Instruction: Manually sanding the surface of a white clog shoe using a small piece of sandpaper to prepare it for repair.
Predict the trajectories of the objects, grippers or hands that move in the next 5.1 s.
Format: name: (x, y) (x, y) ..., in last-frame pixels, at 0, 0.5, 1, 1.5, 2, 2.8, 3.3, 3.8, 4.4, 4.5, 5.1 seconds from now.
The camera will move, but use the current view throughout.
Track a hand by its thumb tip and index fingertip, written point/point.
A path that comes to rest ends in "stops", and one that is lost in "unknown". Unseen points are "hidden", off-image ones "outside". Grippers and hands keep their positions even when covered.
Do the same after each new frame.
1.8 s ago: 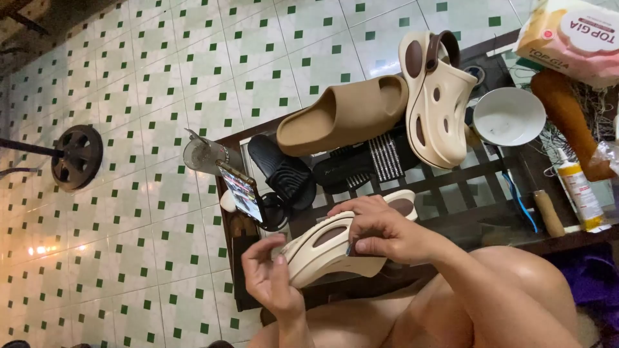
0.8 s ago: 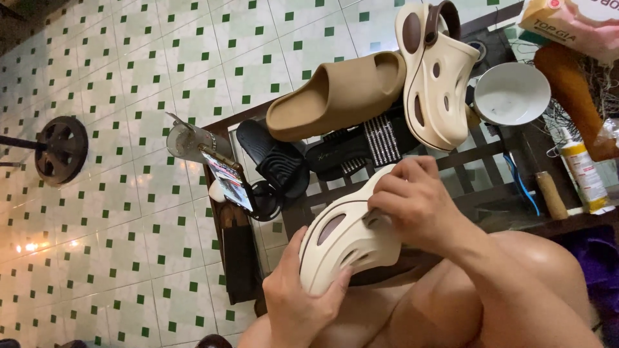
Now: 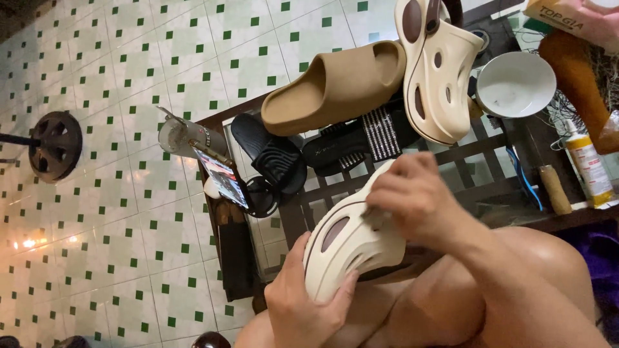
small brown piece of sandpaper: (373, 216) (380, 202) (382, 203) (374, 208) (358, 230) (385, 214) (372, 232) (366, 233) (358, 234) (363, 226) (357, 232)
left hand: (353, 271)/(306, 236) (354, 270)/(305, 236) (355, 271)/(306, 238) (357, 270)/(307, 238) (357, 273)/(307, 238) (364, 274)/(315, 240) (366, 273)/(319, 240) (362, 273)/(318, 238) (365, 274)/(319, 240) (366, 274)/(319, 239) (366, 272)/(319, 231)
right hand: (364, 205)/(370, 205) (379, 185)/(381, 198) (377, 188)/(382, 199) (367, 191)/(378, 201) (365, 206)/(363, 221) (387, 189)/(384, 203) (385, 201)/(369, 219) (357, 247)/(357, 244) (372, 213)/(361, 224) (377, 206)/(365, 215) (367, 217)/(363, 221)

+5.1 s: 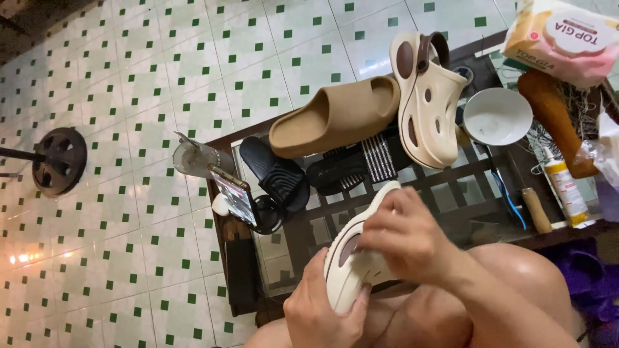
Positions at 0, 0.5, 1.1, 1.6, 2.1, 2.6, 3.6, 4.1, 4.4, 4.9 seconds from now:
white clog with brown accents: (357, 251) (357, 251) (358, 256) (365, 253) (365, 248) (371, 245) (368, 250) (365, 250) (354, 256) (372, 257)
small brown piece of sandpaper: (359, 250) hidden hidden hidden hidden (381, 239) (383, 231) (380, 233) (377, 234) (370, 235)
left hand: (366, 286)/(324, 249) (368, 285)/(329, 248) (365, 288)/(333, 247) (364, 290)/(335, 248) (369, 284)/(333, 246) (371, 283)/(332, 249) (365, 284)/(328, 256) (364, 285)/(323, 256) (362, 291)/(329, 257) (376, 289)/(332, 259)
right hand: (367, 237)/(363, 240) (375, 228)/(360, 246) (366, 242)/(359, 254) (381, 232)/(366, 248) (382, 224)/(372, 243) (401, 213)/(382, 234) (397, 205)/(392, 224) (380, 215)/(385, 224) (365, 259)/(360, 253) (366, 220)/(371, 225)

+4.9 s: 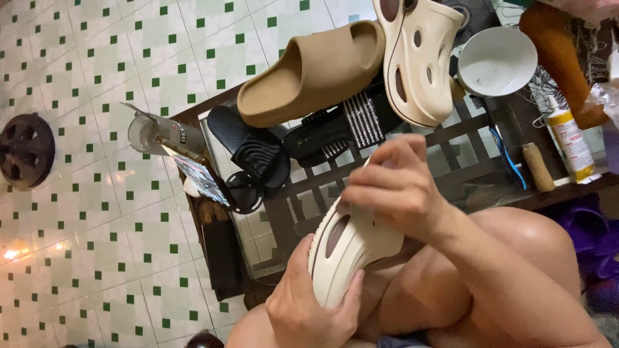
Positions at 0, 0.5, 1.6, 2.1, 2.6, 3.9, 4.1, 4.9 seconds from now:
white clog with brown accents: (353, 232) (338, 229) (354, 230) (343, 235) (343, 235) (352, 230) (346, 234) (345, 218)
small brown piece of sandpaper: (348, 207) hidden (357, 207) (345, 218) (334, 230) (353, 200) hidden hidden
left hand: (359, 268)/(307, 238) (363, 266)/(311, 238) (357, 268)/(304, 240) (353, 271)/(305, 238) (354, 270)/(304, 238) (354, 267)/(302, 239) (353, 274)/(304, 237) (348, 277)/(302, 235)
right hand: (342, 189)/(349, 195) (340, 247)/(333, 239) (356, 182)/(354, 194) (336, 227)/(339, 217) (339, 215)/(339, 217) (337, 192)/(353, 187) (341, 227)/(344, 212) (350, 239)/(349, 235)

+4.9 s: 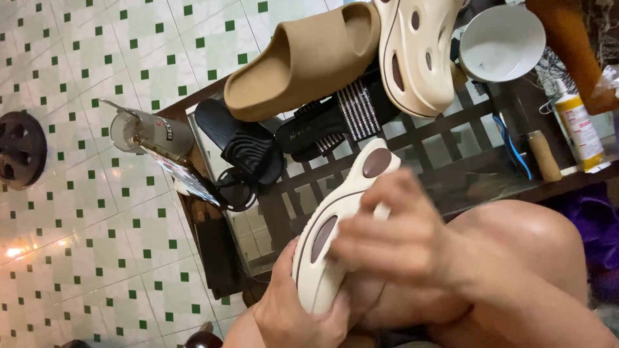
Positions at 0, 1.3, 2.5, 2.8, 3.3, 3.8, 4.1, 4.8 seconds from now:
white clog with brown accents: (339, 220) (333, 219) (335, 223) (338, 224) (339, 230) (340, 223) (343, 224) (347, 239)
small brown piece of sandpaper: hidden hidden (352, 209) (390, 154) (396, 202) (399, 194) (390, 170) (364, 200)
left hand: (343, 283)/(293, 240) (336, 282)/(282, 243) (336, 269)/(277, 240) (338, 272)/(280, 242) (346, 277)/(285, 247) (327, 280)/(289, 233) (330, 280)/(292, 236) (340, 290)/(301, 247)
right hand: (340, 251)/(340, 244) (347, 249)/(340, 242) (338, 198)/(354, 199) (402, 137)/(392, 148) (391, 207)/(383, 210) (415, 201)/(383, 203) (397, 168)/(397, 178) (377, 178)/(364, 193)

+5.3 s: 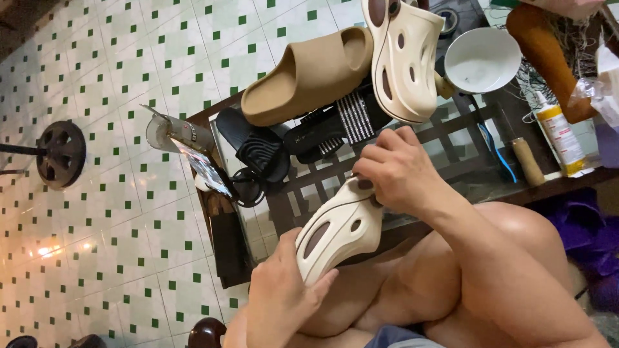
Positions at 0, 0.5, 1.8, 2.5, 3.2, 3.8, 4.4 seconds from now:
white clog with brown accents: (340, 222) (360, 208) (347, 229) (345, 230) (344, 236) stops
small brown piece of sandpaper: (364, 181) (436, 123) (386, 142) (344, 200) (343, 201) (339, 205) (351, 174)
left hand: (334, 272)/(299, 234) (329, 262)/(301, 224) (340, 240)/(341, 195) (338, 243)/(342, 200) (338, 244)/(341, 203) (335, 247)/(337, 205) (341, 251)/(327, 205)
right hand: (374, 164)/(365, 173) (432, 98)/(413, 106) (402, 127)/(392, 133) (332, 185)/(346, 188) (349, 186)/(344, 194) (327, 189)/(339, 193) (346, 154)/(355, 164)

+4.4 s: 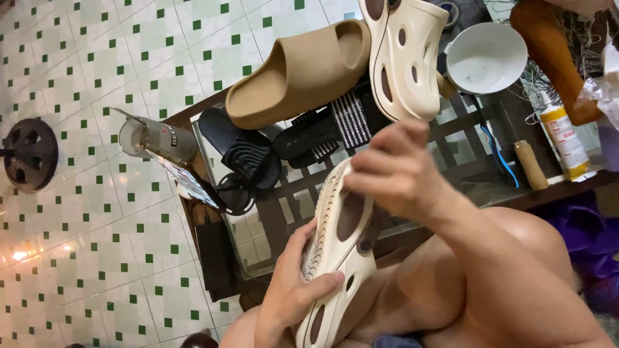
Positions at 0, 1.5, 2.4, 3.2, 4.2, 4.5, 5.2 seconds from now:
white clog with brown accents: (341, 256) (334, 232) (316, 314) (304, 263) (321, 251) (331, 266) (325, 273)
small brown piece of sandpaper: (349, 191) (363, 158) (324, 244) hidden (396, 171) stops
blue toothbrush: (497, 152) (497, 152) (497, 152) (497, 152) (458, 122) (455, 156) hidden
left hand: (339, 275)/(321, 219) (343, 279)/(315, 218) outside/(260, 291) (256, 319)/(225, 310) (273, 284)/(244, 281) (284, 291)/(255, 291) (263, 298)/(252, 287)
right hand: (344, 169)/(353, 179) (367, 154)/(363, 159) (334, 237)/(325, 240) (385, 164)/(379, 155) (454, 142)/(467, 133) (461, 180)/(463, 164) (465, 80)/(461, 53)

